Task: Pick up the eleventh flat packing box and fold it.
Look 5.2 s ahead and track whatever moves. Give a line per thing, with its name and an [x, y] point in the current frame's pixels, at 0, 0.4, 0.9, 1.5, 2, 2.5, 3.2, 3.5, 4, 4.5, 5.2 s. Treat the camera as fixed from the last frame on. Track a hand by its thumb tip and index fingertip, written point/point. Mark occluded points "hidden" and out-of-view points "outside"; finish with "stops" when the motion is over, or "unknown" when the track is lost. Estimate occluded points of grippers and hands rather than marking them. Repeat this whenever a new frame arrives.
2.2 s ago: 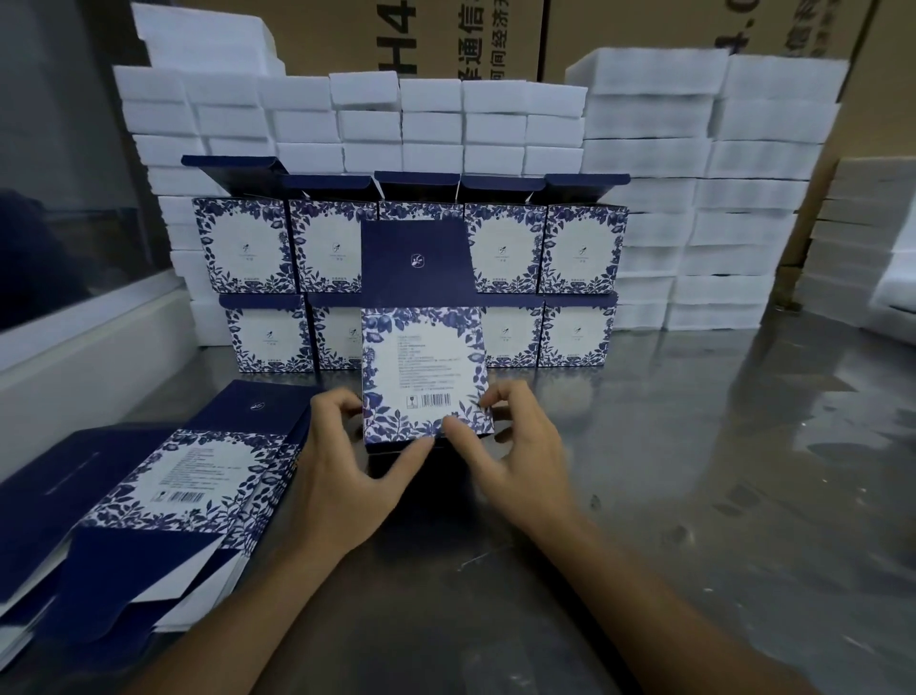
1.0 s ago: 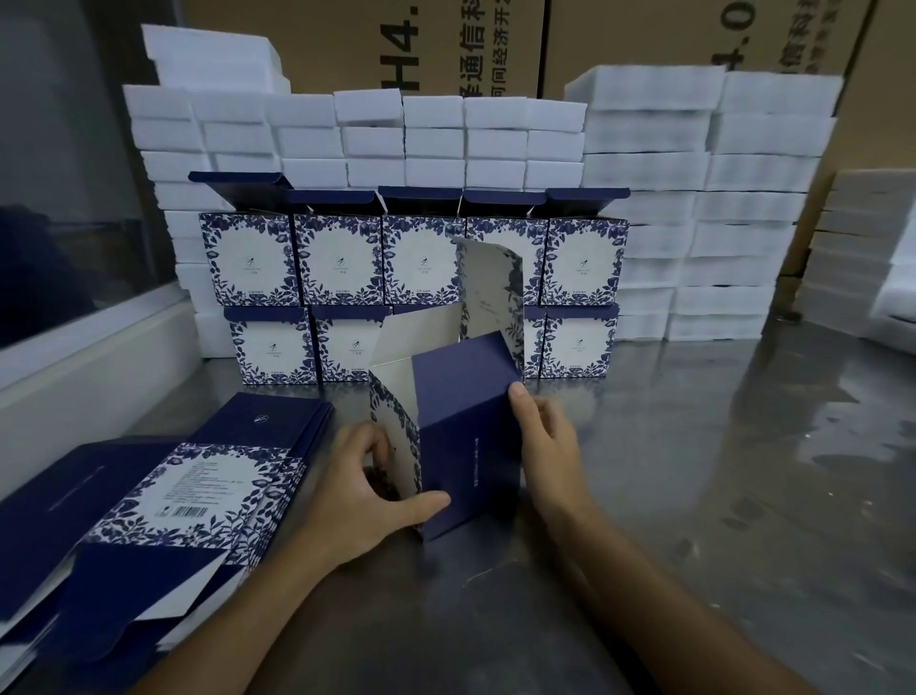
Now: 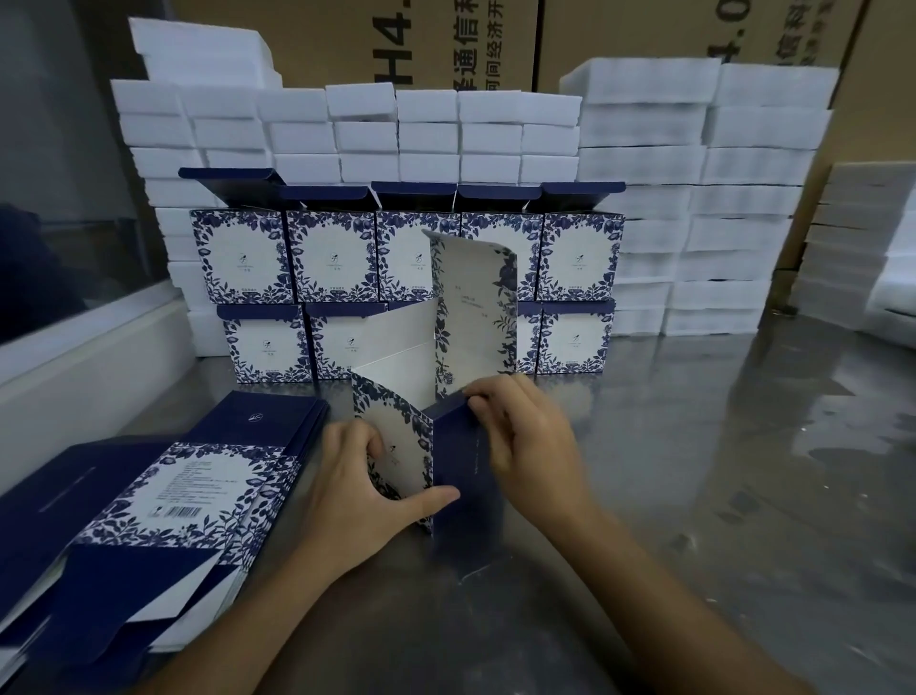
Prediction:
navy floral packing box: [434, 424] [431, 425] [459, 436] [420, 459] [424, 461] [440, 445] [446, 441] [441, 441] [441, 441] [436, 429] [442, 428]
left hand: [451, 494]/[382, 457] [451, 500]/[384, 458] [394, 438]/[379, 376] [331, 391]/[365, 384] [346, 393]/[377, 382] [369, 406]/[397, 415] [398, 447]/[348, 372] [383, 427]/[391, 407] [389, 430]/[364, 380] [391, 420]/[358, 348] [395, 410]/[395, 396]
right hand: [481, 396]/[473, 397] [444, 416]/[448, 396] [519, 380]/[522, 420] [470, 405]/[486, 434] [467, 402]/[485, 429] [483, 391]/[500, 422] [511, 381]/[504, 377] [511, 371]/[523, 384] [513, 378]/[469, 405] [528, 372]/[529, 349] [483, 395]/[474, 380]

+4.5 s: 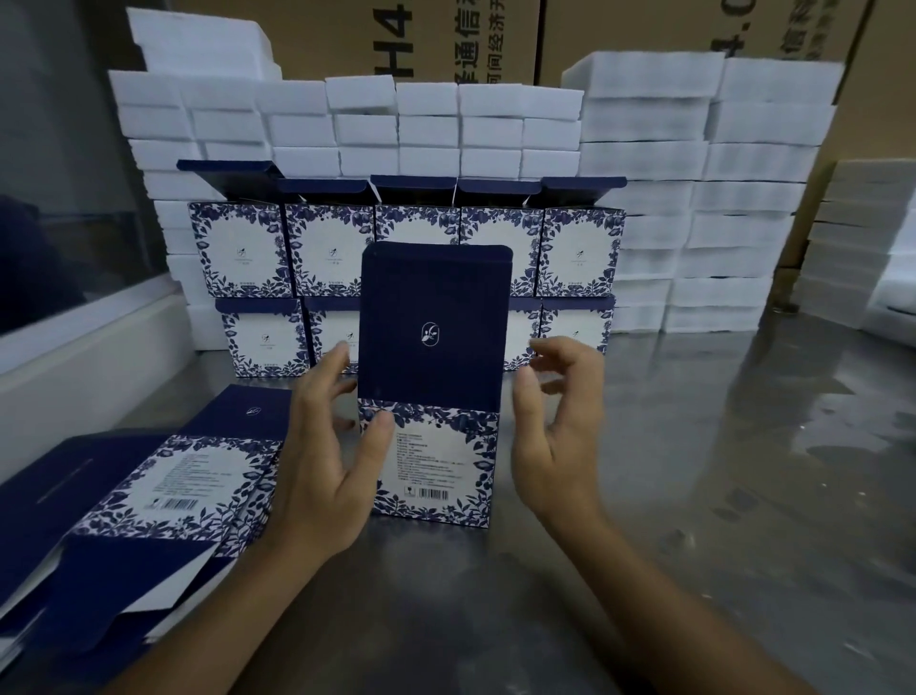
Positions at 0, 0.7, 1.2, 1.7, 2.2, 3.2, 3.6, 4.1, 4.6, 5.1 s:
navy floral packing box: [431, 423] [438, 423] [431, 425] [445, 423] [440, 418] [396, 408] [452, 429] [456, 438] [447, 434] [435, 431]
left hand: [385, 413]/[353, 341] [391, 404]/[390, 390] [400, 403]/[400, 386] [408, 420]/[397, 387] [422, 447]/[385, 368] [417, 457]/[331, 376] [418, 461]/[412, 411] [411, 430]/[364, 360] [424, 429]/[392, 363] [401, 413]/[404, 395]
right hand: [524, 366]/[525, 343] [478, 389]/[470, 374] [432, 398]/[430, 388] [476, 399]/[482, 384] [503, 390]/[548, 344] [490, 397]/[479, 399] [508, 385]/[536, 361] [466, 425]/[550, 323] [451, 429]/[487, 359] [424, 398]/[422, 388]

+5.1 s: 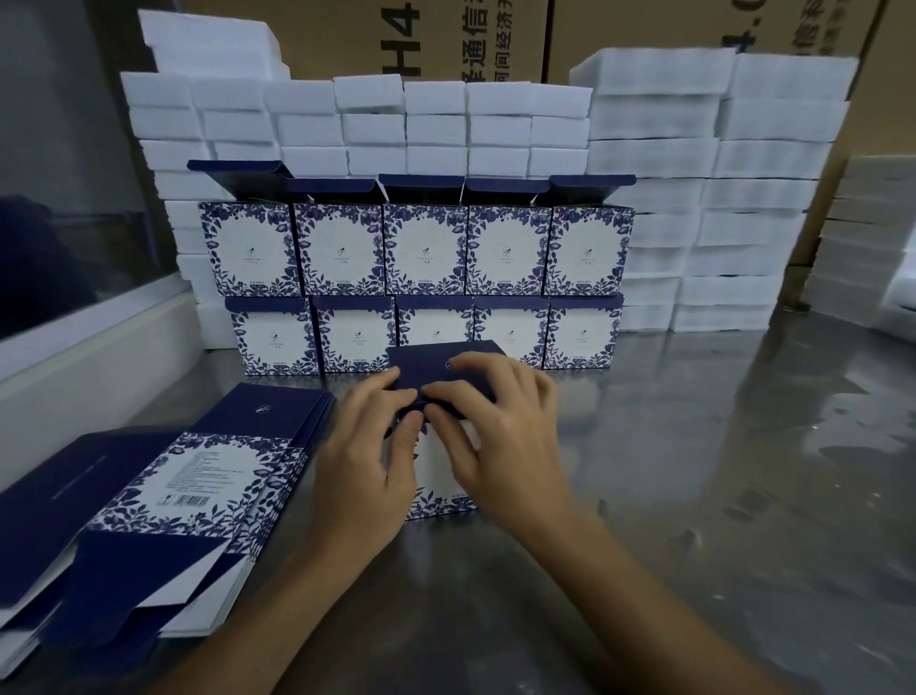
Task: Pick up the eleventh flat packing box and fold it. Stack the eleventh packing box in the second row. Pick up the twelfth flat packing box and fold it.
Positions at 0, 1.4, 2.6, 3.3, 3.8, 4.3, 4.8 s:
navy floral packing box: [444, 433] [455, 424] [530, 361] stops
navy floral packing box: [143, 492] [143, 492] [136, 499] [160, 495] [200, 419] [412, 394] [441, 393]
left hand: [411, 415]/[413, 397] [416, 430]/[403, 363] [304, 458]/[258, 436] [285, 439]/[260, 442] [293, 427]/[317, 387] [382, 424]/[368, 391] [326, 417]/[332, 403]
right hand: [434, 401]/[432, 390] [435, 431]/[431, 381] [482, 442]/[487, 432] [531, 422]/[529, 453] [504, 414]/[497, 442] [527, 387]/[520, 415] [537, 386]/[538, 370]

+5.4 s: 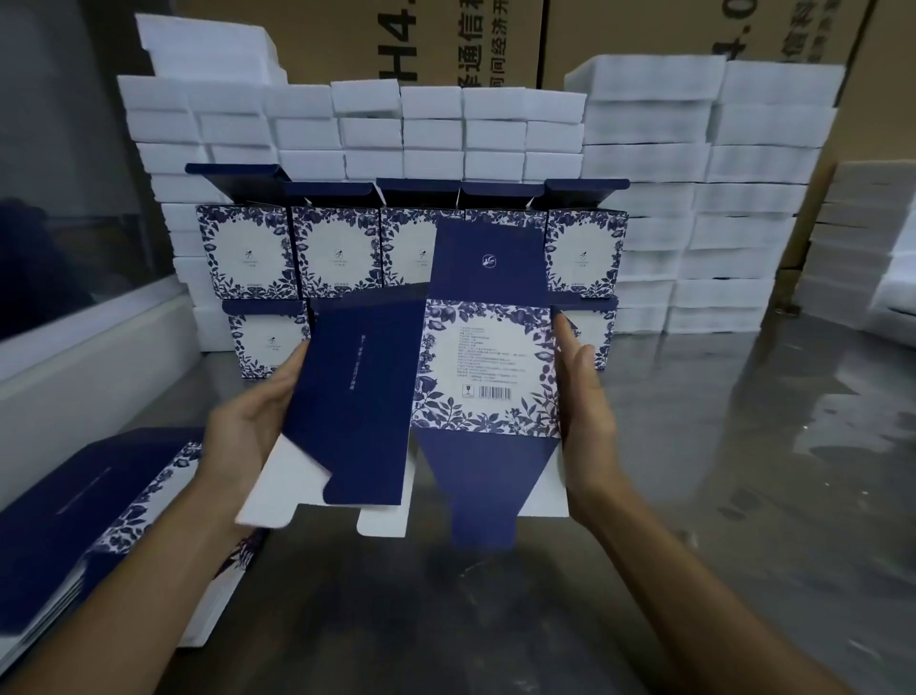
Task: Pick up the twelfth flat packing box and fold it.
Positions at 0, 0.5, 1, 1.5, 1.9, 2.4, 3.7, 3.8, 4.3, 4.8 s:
navy floral packing box: [419, 375] [424, 369] [422, 383] [408, 389] [435, 380] [448, 381] [427, 394] [417, 390] [411, 363] [423, 383]
left hand: [298, 378]/[320, 334] [336, 363]/[405, 373] [423, 467]/[431, 413] [393, 390]/[427, 382] [389, 398]/[390, 378] [371, 389]/[377, 415] [383, 407]/[359, 459] [369, 404]/[357, 456] [389, 412]/[394, 421] [398, 425]/[406, 435]
right hand: [570, 349]/[550, 314] [502, 365]/[500, 324] [477, 349]/[468, 330] [457, 378]/[435, 360] [543, 345]/[511, 340] [539, 359]/[508, 375] [477, 408]/[483, 403] [482, 407]/[501, 407] [450, 420]/[446, 468] [463, 413]/[460, 466]

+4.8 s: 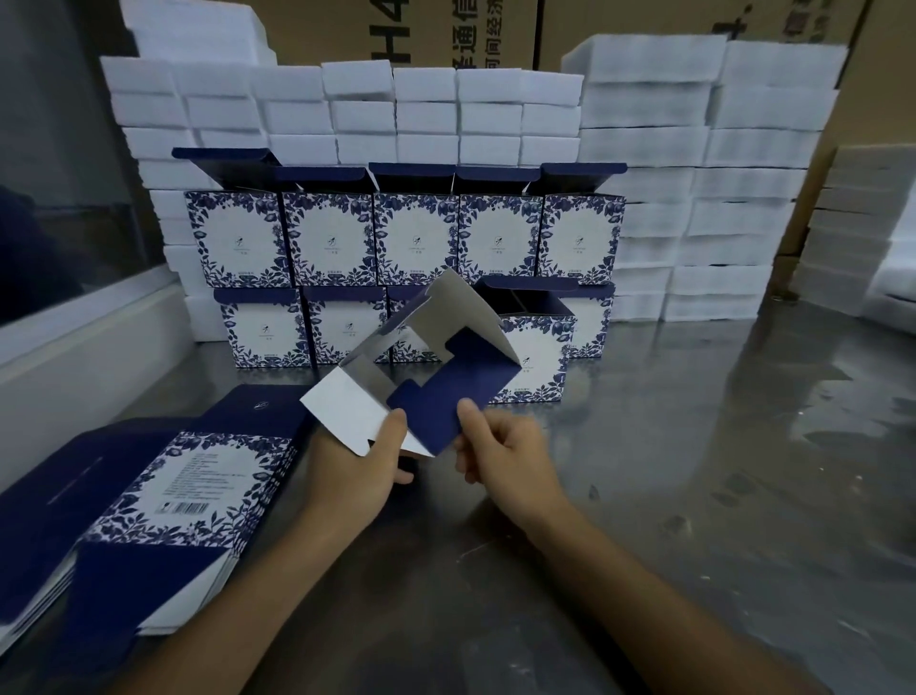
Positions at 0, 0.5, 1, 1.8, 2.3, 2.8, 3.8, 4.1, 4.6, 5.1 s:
navy floral packing box: [418, 368] [421, 377] [420, 381] [422, 399] [423, 400] [419, 399] [441, 408] [440, 406] [440, 399] [434, 399]
left hand: [395, 413]/[403, 423] [398, 420]/[396, 439] [388, 420]/[373, 451] [399, 386]/[389, 400] [404, 384]/[381, 408] [397, 386]/[378, 401] [390, 408]/[370, 443] [405, 430]/[373, 466] [397, 459]/[368, 482] [362, 399]/[372, 361]
right hand: [460, 400]/[457, 454] [497, 388]/[490, 438] [509, 391]/[514, 383] [467, 395]/[482, 379] [466, 411]/[487, 423] [465, 434]/[487, 445] [486, 368]/[485, 388] [487, 370]/[482, 390] [485, 374]/[480, 391] [478, 394]/[472, 385]

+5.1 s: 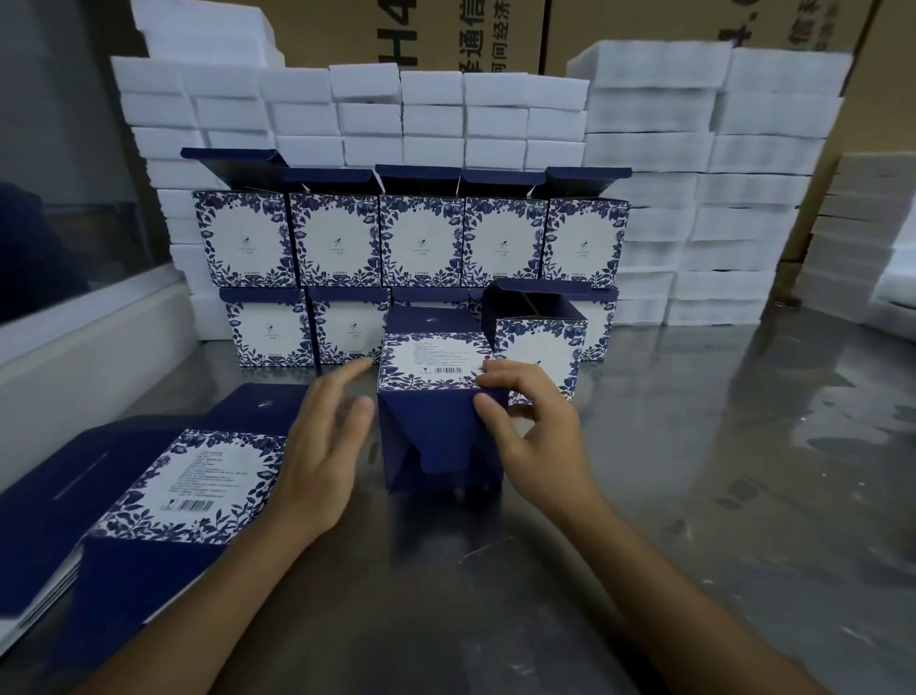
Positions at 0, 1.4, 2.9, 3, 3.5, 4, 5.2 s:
navy floral packing box: [438, 400] [438, 398] [426, 401] [434, 404] [434, 382] [451, 397] [427, 391]
left hand: [367, 400]/[377, 362] [431, 442]/[393, 372] [423, 436]/[382, 396] [427, 448]/[388, 401] [435, 465]/[367, 387] [436, 491]/[392, 388] [443, 437]/[357, 348]
right hand: [482, 396]/[476, 387] [484, 391]/[487, 381] [486, 388]/[457, 391] [489, 385]/[457, 393] [512, 383]/[495, 418] [513, 402]/[508, 446] [484, 387]/[476, 407]

